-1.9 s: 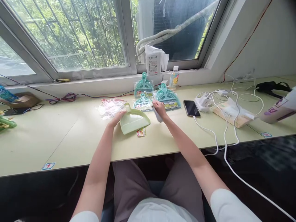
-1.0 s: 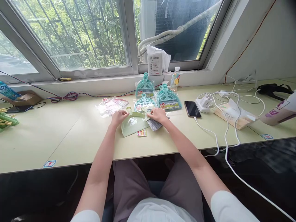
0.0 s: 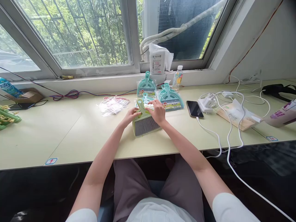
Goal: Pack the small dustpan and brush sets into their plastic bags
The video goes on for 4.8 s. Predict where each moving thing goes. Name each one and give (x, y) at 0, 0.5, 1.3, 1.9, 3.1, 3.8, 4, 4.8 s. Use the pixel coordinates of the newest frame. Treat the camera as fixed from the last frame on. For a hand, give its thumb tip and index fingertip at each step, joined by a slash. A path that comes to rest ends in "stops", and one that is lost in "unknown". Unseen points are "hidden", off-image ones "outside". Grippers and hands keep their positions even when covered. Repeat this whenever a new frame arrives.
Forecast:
light green dustpan: (142, 122) (145, 124) (145, 120) (129, 103) (139, 108) (138, 105) (140, 106) (141, 105)
green brush with grey bristles: (145, 121) (145, 122) (145, 119) (130, 105) (140, 109) (139, 105) (141, 106) (142, 105)
colourful paper label: (142, 133) (142, 133) (142, 133) (139, 127) (142, 115) (142, 111) (145, 110) (145, 109)
left hand: (142, 113)/(140, 112) (143, 114)/(141, 114) (141, 113)/(142, 113) (124, 105)/(123, 103) (138, 113)/(136, 106) (137, 110)/(132, 101) (137, 109)/(134, 103) (128, 104)/(131, 103)
right hand: (146, 106)/(148, 105) (143, 112)/(144, 113) (146, 107)/(147, 108) (141, 123)/(138, 117) (149, 110)/(148, 109) (142, 109)/(145, 106) (144, 110)/(149, 106) (145, 109)/(148, 108)

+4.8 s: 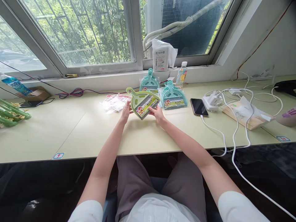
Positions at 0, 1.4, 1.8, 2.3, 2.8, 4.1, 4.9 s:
light green dustpan: (144, 102) (140, 108) (144, 103) stops
green brush with grey bristles: (144, 102) (141, 108) (144, 103) stops
clear plastic bag: (114, 104) (121, 98) (121, 91) (124, 88) (136, 91) (142, 94) (144, 95)
left hand: (131, 101)/(133, 101) (129, 106)/(129, 98) (127, 100)/(106, 96) (130, 106)/(125, 95) (132, 109)/(135, 101) (140, 106)/(143, 104) (142, 109)/(146, 107)

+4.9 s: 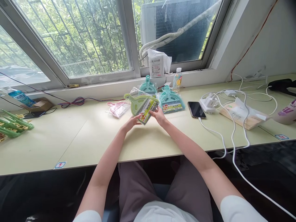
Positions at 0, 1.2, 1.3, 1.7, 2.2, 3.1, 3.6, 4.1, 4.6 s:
colourful paper label: (148, 112) (148, 113) (148, 113) (146, 112) (146, 111) (146, 111) (142, 111) (140, 112) (141, 113)
clear plastic bag: (142, 102) (145, 104) (145, 104) (143, 105) (143, 105) (144, 105) (141, 105) (139, 106) (140, 110)
left hand: (141, 115)/(145, 112) (143, 116)/(142, 111) (143, 117)/(143, 112) (141, 115)/(141, 110) (141, 115)/(141, 110) (141, 115)/(142, 111) (134, 114)/(138, 111) (132, 114)/(135, 111) (132, 113)/(137, 112)
right hand: (148, 110)/(152, 106) (155, 107)/(155, 107) (156, 106)/(157, 107) (152, 107)/(153, 104) (149, 110)/(152, 107) (149, 110)/(152, 106) (152, 105)/(152, 108) (152, 108)/(150, 107) (153, 108)/(152, 111)

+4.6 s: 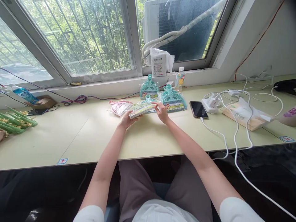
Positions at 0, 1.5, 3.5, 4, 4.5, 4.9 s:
light green dustpan: (141, 109) (147, 103) hidden (175, 100) (177, 104) (177, 104)
green brush with grey bristles: (141, 109) (147, 103) hidden (175, 101) (177, 105) (177, 105)
colourful paper label: (142, 112) (149, 107) hidden (174, 104) (177, 108) (177, 108)
clear plastic bag: (142, 109) (147, 103) hidden (175, 100) (177, 104) (177, 104)
teal dustpan: hidden hidden (149, 106) (149, 106) (144, 112) (145, 112)
teal brush with blue bristles: hidden hidden (149, 106) (149, 106) (144, 112) (145, 112)
colourful paper label: hidden hidden (150, 109) (150, 109) (145, 115) (146, 115)
clear plastic bag: hidden hidden (149, 106) (149, 106) (145, 112) (145, 112)
left hand: (134, 111)/(138, 111) (143, 115)/(134, 102) (146, 115)/(147, 116) (143, 119)/(145, 116) (136, 113)/(135, 111) (137, 117)/(132, 110)
right hand: (154, 106)/(153, 110) (159, 104)/(159, 104) unknown

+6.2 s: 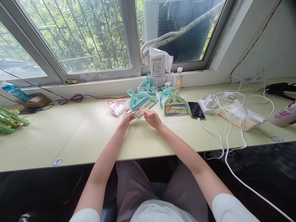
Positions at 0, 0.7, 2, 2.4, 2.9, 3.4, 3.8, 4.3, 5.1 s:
teal dustpan: (141, 103) (145, 104) (139, 113) (139, 114) (144, 108) (127, 106) (144, 109) (142, 110) (132, 123)
teal brush with blue bristles: (142, 104) (145, 104) (140, 113) (140, 114) (145, 107) (129, 107) (146, 107) (144, 115) (148, 123)
colourful paper label: (144, 109) (149, 110) (147, 115) (146, 116) (149, 112) (148, 118) (149, 125) stops
clear plastic bag: (142, 104) (143, 104) (120, 109) (113, 109) (101, 118) stops
left hand: (136, 112)/(131, 108) (137, 112)/(138, 109) (112, 106)/(113, 107) (117, 105)/(117, 105) (117, 105)/(119, 104) (118, 105)/(119, 103) (143, 115)/(140, 107) (136, 111)/(138, 104) (128, 113)/(130, 113)
right hand: (143, 113)/(143, 116) (148, 108)/(151, 107) (146, 113)/(148, 109) (146, 114)/(148, 110) (149, 109)/(152, 108) (148, 116)/(148, 108) (143, 112)/(144, 106) (144, 108)/(146, 109) (148, 113)/(150, 116)

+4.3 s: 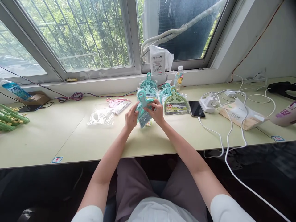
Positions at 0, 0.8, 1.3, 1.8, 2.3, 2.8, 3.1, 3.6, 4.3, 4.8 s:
teal dustpan: (142, 109) (131, 122) (134, 122) (130, 115) (144, 120) (146, 121) (144, 121) (135, 105) (132, 107) (135, 111)
teal brush with blue bristles: (144, 113) (148, 122) (156, 125) (153, 120) (145, 119) (146, 120) (144, 120) (135, 106) (133, 109) (136, 111)
colourful paper label: (148, 124) (148, 124) (148, 124) hidden hidden hidden hidden (146, 126) (146, 126) (141, 120)
left hand: (136, 110)/(138, 103) (128, 111)/(129, 112) (131, 114)/(129, 115) (123, 108)/(123, 110) (142, 112)/(143, 110) (142, 113)/(144, 112) (141, 113)/(143, 112) (128, 104)/(129, 103) (128, 108)/(126, 104) (131, 109)/(129, 106)
right hand: (143, 107)/(146, 108) (148, 111)/(149, 114) (159, 115)/(155, 113) (152, 111)/(152, 108) (148, 109)/(148, 108) (146, 111)/(145, 111) (145, 112)/(145, 110) (146, 115)/(146, 113) (150, 121)/(150, 118) (148, 117)/(147, 114)

